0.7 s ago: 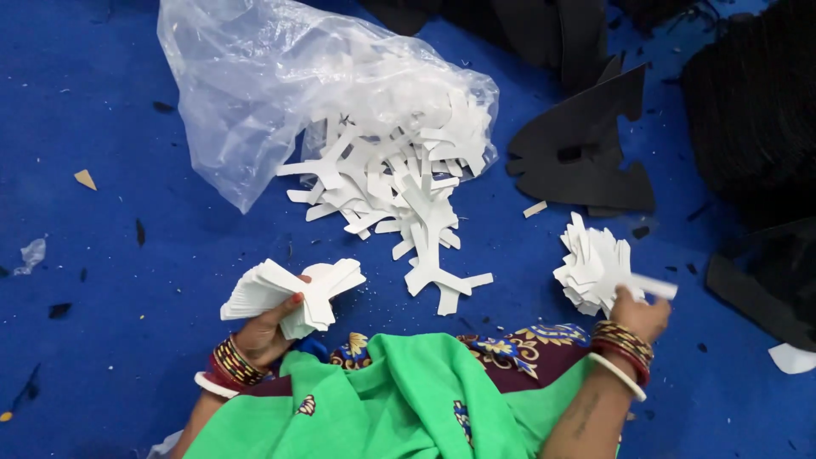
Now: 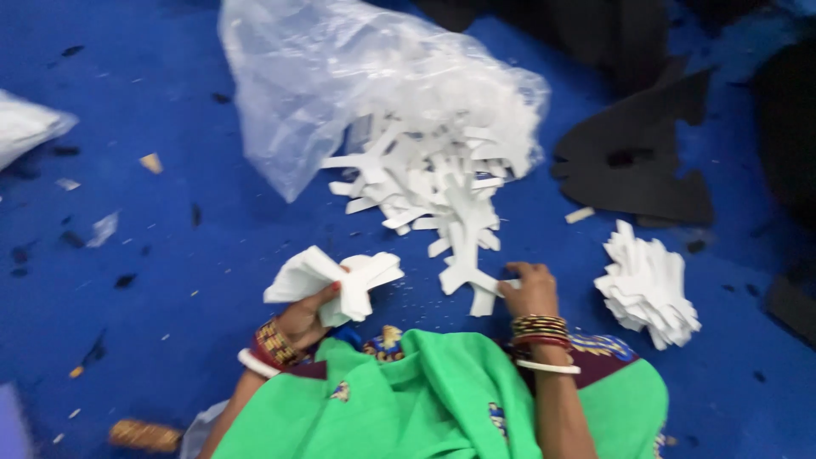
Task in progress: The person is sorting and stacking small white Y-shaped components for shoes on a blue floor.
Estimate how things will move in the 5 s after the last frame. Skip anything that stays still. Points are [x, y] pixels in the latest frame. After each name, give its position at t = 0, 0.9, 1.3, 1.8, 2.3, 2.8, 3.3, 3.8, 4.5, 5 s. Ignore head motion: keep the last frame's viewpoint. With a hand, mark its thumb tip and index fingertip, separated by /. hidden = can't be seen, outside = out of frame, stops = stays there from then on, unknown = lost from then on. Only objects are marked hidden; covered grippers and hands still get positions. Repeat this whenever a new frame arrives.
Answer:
stack of white Y-shaped pieces: [334, 283] [336, 260] [325, 280] [325, 277] [331, 272] [336, 272] stops
white Y-shaped piece: [462, 270] [456, 262] [454, 258] [357, 278] [359, 270] stops
white Y-shaped piece: hidden hidden hidden [450, 253] [450, 253] [445, 243] [514, 271] [578, 263] [650, 270] [654, 274]
left hand: [339, 284]/[350, 272] [340, 270]/[351, 252] [335, 280]/[349, 265] stops

